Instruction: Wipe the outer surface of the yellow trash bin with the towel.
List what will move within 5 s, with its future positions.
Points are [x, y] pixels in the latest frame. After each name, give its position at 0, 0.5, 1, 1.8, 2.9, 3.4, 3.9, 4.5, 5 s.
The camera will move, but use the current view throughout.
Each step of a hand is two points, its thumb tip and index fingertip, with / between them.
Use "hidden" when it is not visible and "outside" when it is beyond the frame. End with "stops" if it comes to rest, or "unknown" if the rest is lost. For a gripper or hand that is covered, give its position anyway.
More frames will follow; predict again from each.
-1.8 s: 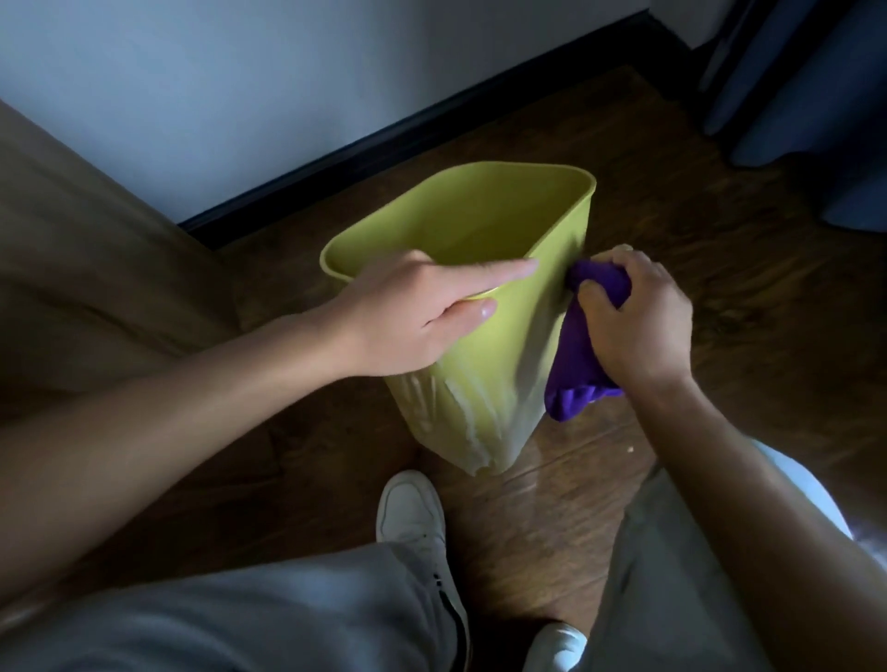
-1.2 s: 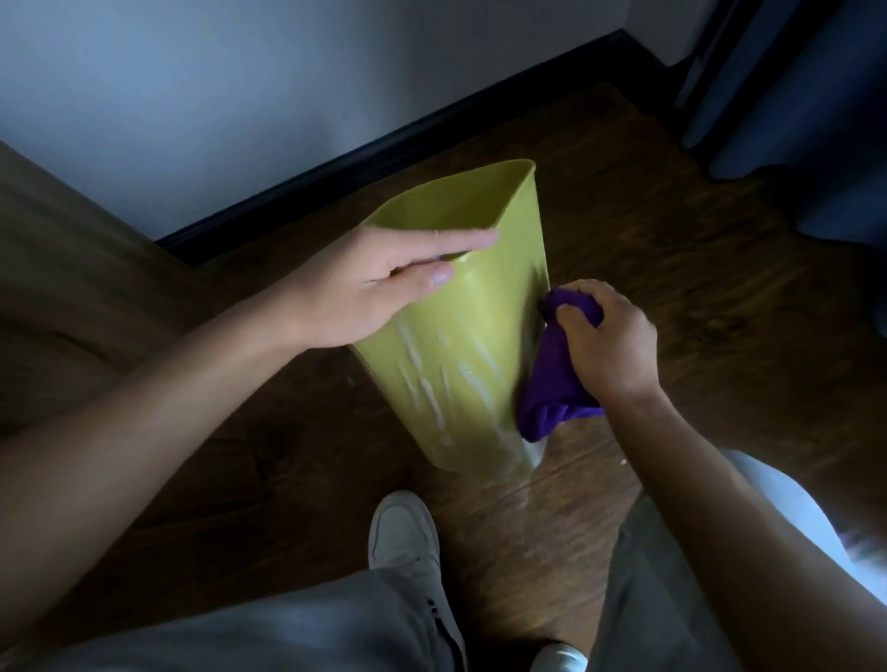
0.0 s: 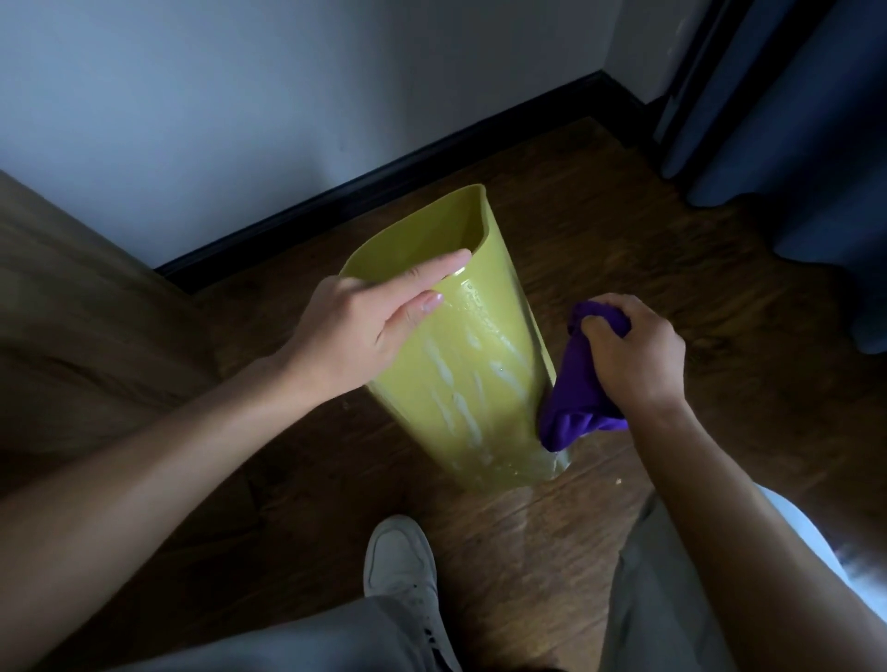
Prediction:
yellow trash bin: [455, 344] [451, 375] [434, 374] [408, 357] [393, 341] [387, 331] [393, 339] [402, 326] [431, 311]
purple towel: [579, 380] [534, 317] [480, 361] [541, 358] [544, 372] [510, 377] [513, 434] [522, 379] [455, 420]
left hand: [431, 289]/[449, 242] [409, 274]/[429, 229] [397, 272]/[423, 230] [345, 244]/[357, 216] [325, 233]/[335, 213] [325, 230]/[336, 215] [313, 237]/[321, 223] [304, 236]/[309, 222] [321, 239]/[337, 232]
right hand: [595, 317]/[595, 296] [531, 248]/[531, 237] [497, 287]/[495, 281] [557, 287]/[559, 291] [553, 307]/[570, 302] [498, 350]/[528, 323] [519, 381]/[549, 381] [496, 388]/[534, 346] [439, 400]/[466, 364]

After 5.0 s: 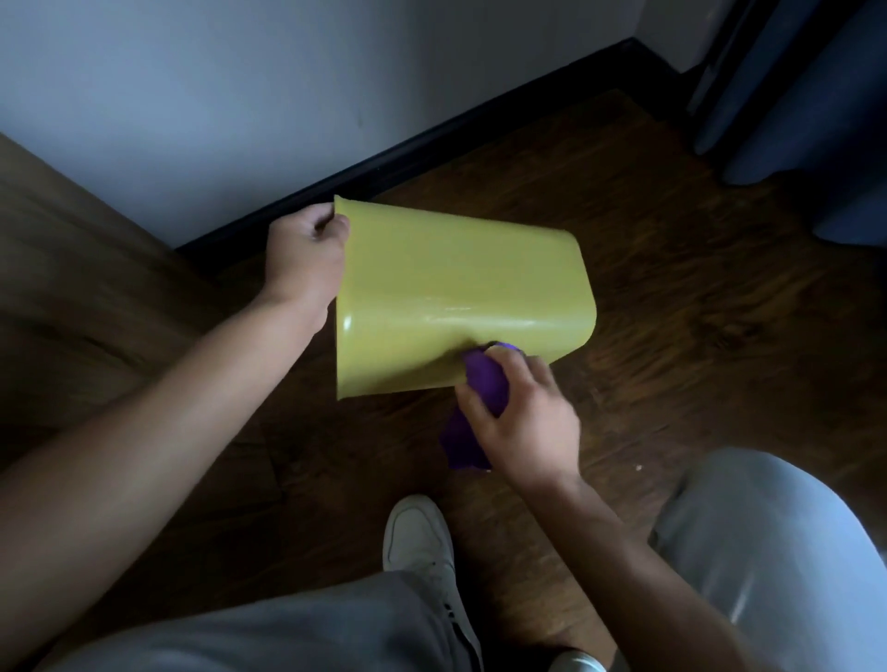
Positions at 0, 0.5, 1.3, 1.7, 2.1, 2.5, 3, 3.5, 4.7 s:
yellow trash bin: [455, 294] [450, 310] [440, 298] [431, 304] [438, 308] [435, 302] [415, 312] [418, 320] [413, 313]
purple towel: [478, 405] [559, 315] [475, 405] [475, 285] [460, 296] [519, 320] [502, 299] [461, 274] [509, 291]
left hand: [344, 219]/[360, 211] [347, 222]/[364, 235] [322, 206]/[344, 230] [351, 219]/[367, 223] [348, 242]/[353, 245] [335, 242]/[340, 245] [322, 233]/[335, 240] [336, 244]/[349, 252] [325, 238]/[343, 236]
right hand: [462, 383]/[490, 348] [539, 317]/[558, 284] [452, 382]/[455, 348] [462, 259]/[483, 205] [446, 274]/[460, 250] [539, 265]/[553, 251] [513, 242]/[539, 225] [440, 251]/[455, 204] [494, 237]/[500, 227]

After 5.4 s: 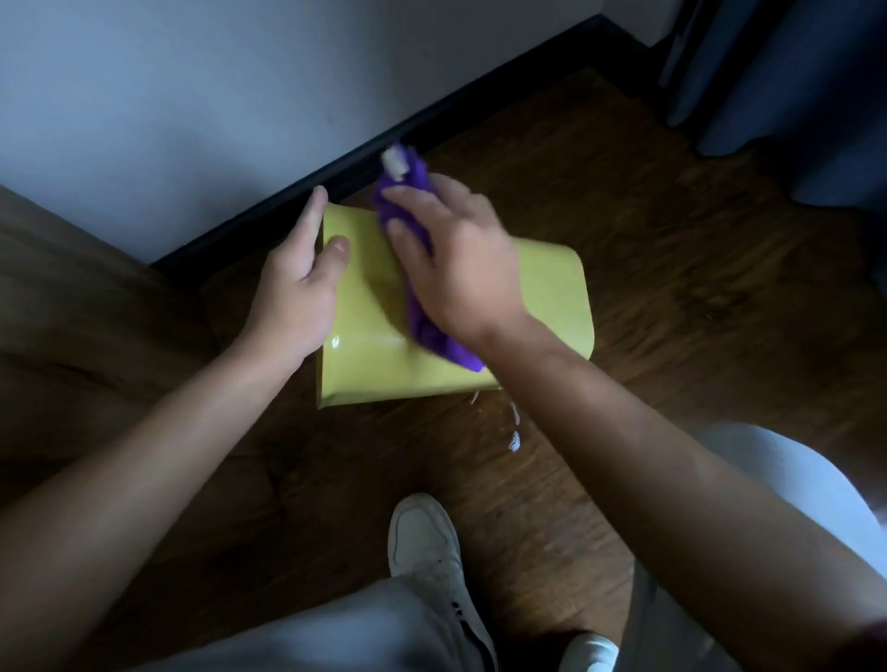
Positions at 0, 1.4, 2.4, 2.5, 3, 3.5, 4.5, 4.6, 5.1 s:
yellow trash bin: [441, 312] [390, 313] [389, 326] [386, 325] [394, 324] [388, 316] [381, 277] [366, 273] [346, 295]
purple towel: [423, 266] [568, 334] [500, 357] [519, 362] [485, 281] [472, 302] [491, 268] [476, 272] [444, 335]
left hand: [341, 239]/[320, 188] [337, 175]/[341, 179] [280, 185]/[297, 195] [279, 185]/[298, 195] [363, 139]/[347, 143] [387, 115]/[349, 102] [235, 333]/[220, 294] [201, 303]/[188, 265] [188, 295]/[180, 259]
right hand: [397, 225]/[398, 192] [561, 255]/[568, 241] [519, 295]/[524, 292] [535, 300]/[536, 299] [418, 194]/[440, 173] [413, 218]/[426, 149] [476, 172]/[473, 134] [465, 178]/[466, 144] [440, 271]/[459, 223]

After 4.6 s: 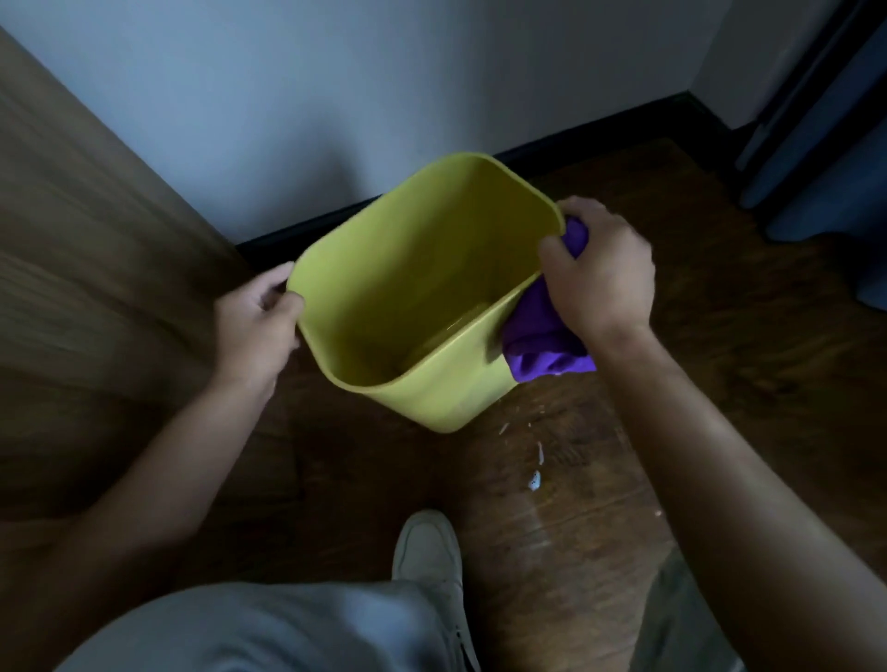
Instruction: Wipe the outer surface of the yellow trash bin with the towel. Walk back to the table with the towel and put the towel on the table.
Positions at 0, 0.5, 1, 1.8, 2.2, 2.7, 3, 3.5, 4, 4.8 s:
yellow trash bin: [430, 294] [405, 309] [388, 325] stops
purple towel: [543, 316] [499, 366] [549, 336] [545, 282] [518, 283] outside hidden hidden hidden hidden
left hand: [293, 295]/[290, 260] [281, 285]/[280, 253] [280, 288]/[273, 263] [511, 251]/[526, 231] [544, 239]/[549, 235] outside/[556, 39] unknown
right hand: [553, 233]/[557, 203] [508, 308]/[533, 268] [543, 289]/[582, 239] [599, 253]/[618, 188] [541, 295]/[550, 187] outside unknown

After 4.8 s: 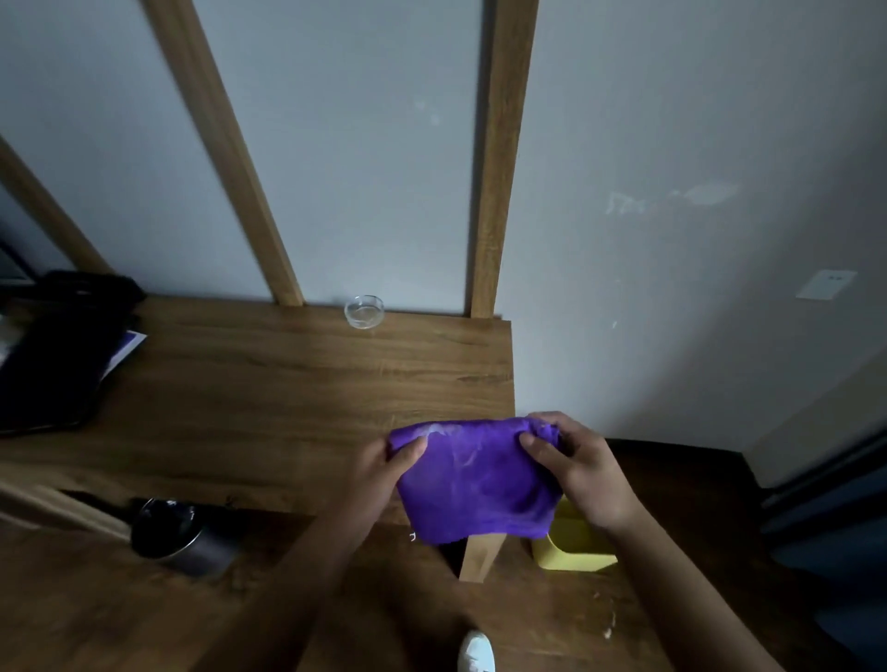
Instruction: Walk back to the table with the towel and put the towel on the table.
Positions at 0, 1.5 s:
purple towel: [477, 477] [432, 438]
left hand: [428, 444]/[428, 455] [405, 423]/[407, 397]
right hand: [524, 434]/[517, 433] [448, 422]/[458, 402]

